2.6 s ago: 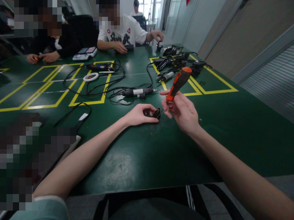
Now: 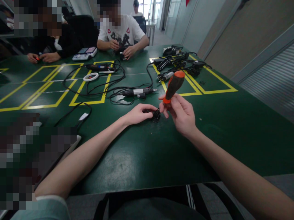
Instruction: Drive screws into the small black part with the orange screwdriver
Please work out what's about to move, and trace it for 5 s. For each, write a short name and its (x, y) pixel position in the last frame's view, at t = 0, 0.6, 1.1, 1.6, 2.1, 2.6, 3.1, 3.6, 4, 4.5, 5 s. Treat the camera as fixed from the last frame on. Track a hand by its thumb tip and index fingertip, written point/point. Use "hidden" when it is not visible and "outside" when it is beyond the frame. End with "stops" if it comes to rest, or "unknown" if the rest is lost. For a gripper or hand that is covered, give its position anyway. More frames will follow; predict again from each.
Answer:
left hand: (153, 117)/(156, 116) (156, 122)/(157, 116) stops
right hand: (170, 97)/(163, 103) (170, 100)/(167, 101) (169, 99)/(169, 98) (167, 101)/(167, 98) (169, 99)/(164, 100) (171, 97)/(163, 102) (172, 98)/(164, 100) (169, 99)/(166, 100) (167, 102)/(167, 101) (166, 100)/(168, 99) (169, 98)/(166, 99)

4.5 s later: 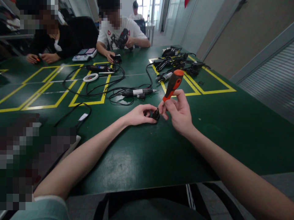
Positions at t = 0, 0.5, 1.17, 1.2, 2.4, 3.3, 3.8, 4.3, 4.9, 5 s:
orange and black screwdriver: (170, 90) (170, 89) (168, 90) (168, 90) (166, 89) (162, 86) (158, 86) (160, 84) (156, 88) (156, 90)
small black part: (154, 115) (154, 116) (154, 115) (154, 115) (156, 115) (159, 114) (159, 114) (161, 113) (159, 114) (158, 115)
left hand: (157, 123)/(156, 117) (157, 123)/(156, 118) (157, 123)/(155, 118) (157, 123)/(155, 118) (159, 122)/(156, 117) (155, 92)/(159, 85) (167, 100)/(167, 55) (169, 91)/(176, 74) (166, 96)/(162, 86) (167, 99)/(157, 87)
right hand: (165, 100)/(167, 99) (168, 98)/(165, 99) (166, 99)/(160, 100) (165, 99)/(160, 99) (154, 108)/(160, 103) (158, 101)/(155, 105) (160, 103)/(155, 102) (156, 120)/(154, 116) (154, 120)/(157, 118) (154, 120)/(157, 117)

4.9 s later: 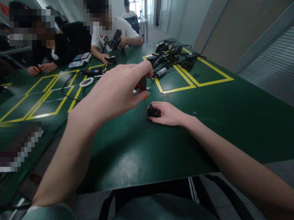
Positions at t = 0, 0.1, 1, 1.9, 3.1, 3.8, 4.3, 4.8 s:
orange and black screwdriver: (143, 87) (143, 89) (136, 97) (136, 94) (135, 95) (137, 97) (136, 96) (137, 98)
small black part: (154, 112) (154, 112) (149, 121) (150, 119) (149, 120) (150, 119) stops
left hand: (153, 94)/(149, 84) (154, 97)/(144, 86) (150, 94)/(144, 89) (138, 98)/(128, 63) (141, 106)/(131, 76) (144, 107)/(131, 75) (141, 107)/(136, 76) (147, 107)/(134, 76)
right hand: (150, 118)/(153, 115) (150, 118)/(153, 115) (147, 128)/(140, 123) (147, 127)/(143, 120) (143, 128)/(142, 120) (144, 126)/(145, 121) stops

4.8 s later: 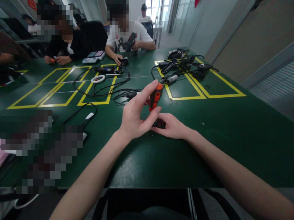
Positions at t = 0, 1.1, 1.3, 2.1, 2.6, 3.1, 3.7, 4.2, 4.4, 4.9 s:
orange and black screwdriver: (154, 102) (154, 99) (151, 96) (149, 99) (153, 98) (156, 100) (154, 100) (155, 100) (156, 101) (152, 102)
left hand: (160, 112)/(158, 80) (155, 110)/(157, 83) (154, 109)/(149, 81) (158, 107)/(148, 76) (157, 108)/(158, 78) (160, 111)/(164, 80) (159, 111)/(158, 77) (161, 111)/(159, 78) (159, 111)/(161, 81) (159, 111)/(158, 80)

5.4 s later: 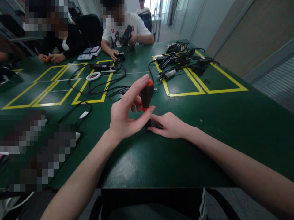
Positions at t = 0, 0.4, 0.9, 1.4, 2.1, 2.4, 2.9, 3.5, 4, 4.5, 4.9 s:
left hand: (152, 109)/(148, 77) (152, 107)/(148, 76) (151, 108)/(147, 76) (149, 107)/(147, 75) (153, 109)/(148, 74) (152, 108)/(149, 74) (152, 111)/(151, 75) (154, 111)/(148, 77) (156, 111)/(144, 75) (149, 112)/(151, 73) (150, 113)/(145, 69)

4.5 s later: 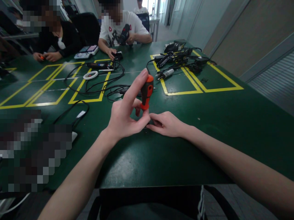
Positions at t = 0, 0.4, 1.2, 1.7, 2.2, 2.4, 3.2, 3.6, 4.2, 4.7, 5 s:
left hand: (147, 111)/(149, 70) (149, 112)/(142, 66) (152, 113)/(147, 74) (152, 113)/(146, 72) (153, 113)/(145, 72) (153, 112)/(145, 68) (150, 111)/(149, 94) (153, 112)/(144, 104) (156, 112)/(147, 105) (157, 113)/(150, 102) (157, 112)/(146, 106)

